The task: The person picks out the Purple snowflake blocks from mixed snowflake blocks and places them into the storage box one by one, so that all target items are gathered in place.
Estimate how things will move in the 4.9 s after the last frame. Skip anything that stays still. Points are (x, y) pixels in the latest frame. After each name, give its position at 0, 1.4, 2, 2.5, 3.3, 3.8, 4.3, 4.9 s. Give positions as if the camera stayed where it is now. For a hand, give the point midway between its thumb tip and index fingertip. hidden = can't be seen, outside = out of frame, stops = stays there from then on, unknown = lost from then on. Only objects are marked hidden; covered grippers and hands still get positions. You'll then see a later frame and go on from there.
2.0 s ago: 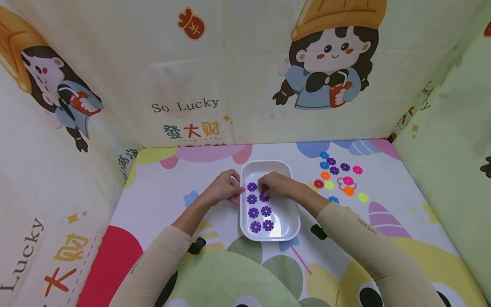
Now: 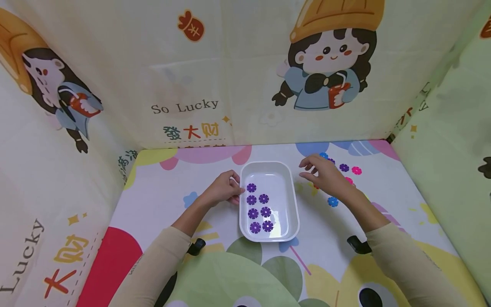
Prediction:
purple snowflake block: hidden (333, 170) (333, 170) (333, 170) (328, 169) (318, 170) (302, 175) (284, 189)
right hand: (301, 173) (335, 170) (334, 172) (333, 172) (330, 168) (319, 169) (302, 176) (283, 190)

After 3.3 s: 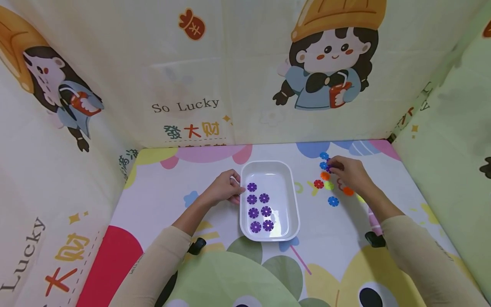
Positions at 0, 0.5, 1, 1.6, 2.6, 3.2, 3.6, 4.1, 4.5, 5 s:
purple snowflake block: (329, 169) (319, 169) (302, 175) (284, 188) (274, 211) (278, 220) (279, 221) stops
right hand: (331, 168) (319, 169) (302, 175) (284, 189) (271, 213) (274, 221) (275, 222) (276, 225) (275, 224) (272, 213)

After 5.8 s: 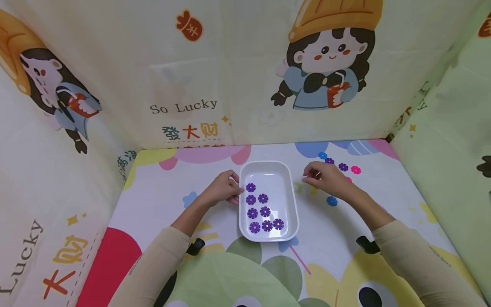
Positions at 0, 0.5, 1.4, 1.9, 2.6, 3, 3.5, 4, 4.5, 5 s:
purple snowflake block: (343, 167) (343, 167) (343, 166) (343, 167) (343, 168) (342, 167) (332, 163) (319, 164) (303, 170) (287, 182)
right hand: (305, 180) (331, 165) (344, 167) (344, 168) (344, 169) (343, 168) (335, 164) (321, 164) (305, 170) (288, 183)

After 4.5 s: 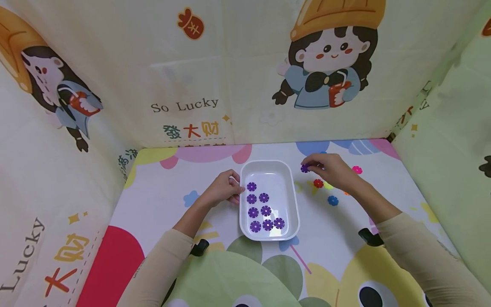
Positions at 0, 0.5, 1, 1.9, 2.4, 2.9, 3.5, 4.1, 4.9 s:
purple snowflake block: (305, 169) (289, 182) (278, 192) (275, 204) (276, 208) stops
right hand: (306, 169) (289, 182) (278, 193) (271, 205) (273, 209) (273, 211) (273, 211) (271, 202) (300, 174)

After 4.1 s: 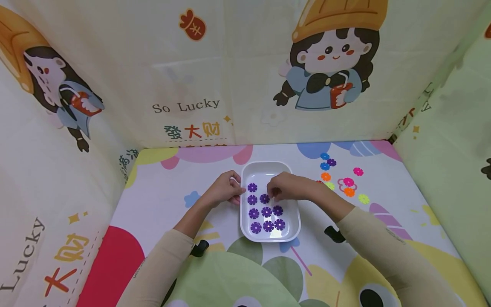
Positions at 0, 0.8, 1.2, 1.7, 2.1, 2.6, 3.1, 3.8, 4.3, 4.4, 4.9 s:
purple snowflake block: (332, 162) (332, 162) (332, 162) (332, 162) (332, 162) (332, 161) (332, 161) (333, 162) (333, 163) (331, 163) (322, 164)
right hand: (272, 203) (301, 175) (321, 167) (333, 162) (334, 162) (334, 162) (334, 163) (337, 163) (336, 163) (336, 162) (325, 163)

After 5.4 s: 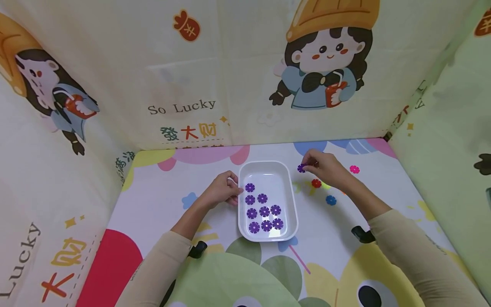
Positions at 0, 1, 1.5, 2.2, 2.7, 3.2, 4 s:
purple snowflake block: (302, 168) (277, 184) (272, 186) (273, 194) stops
right hand: (304, 168) (275, 184) (271, 187) (269, 195) (268, 198) (267, 196) (277, 177)

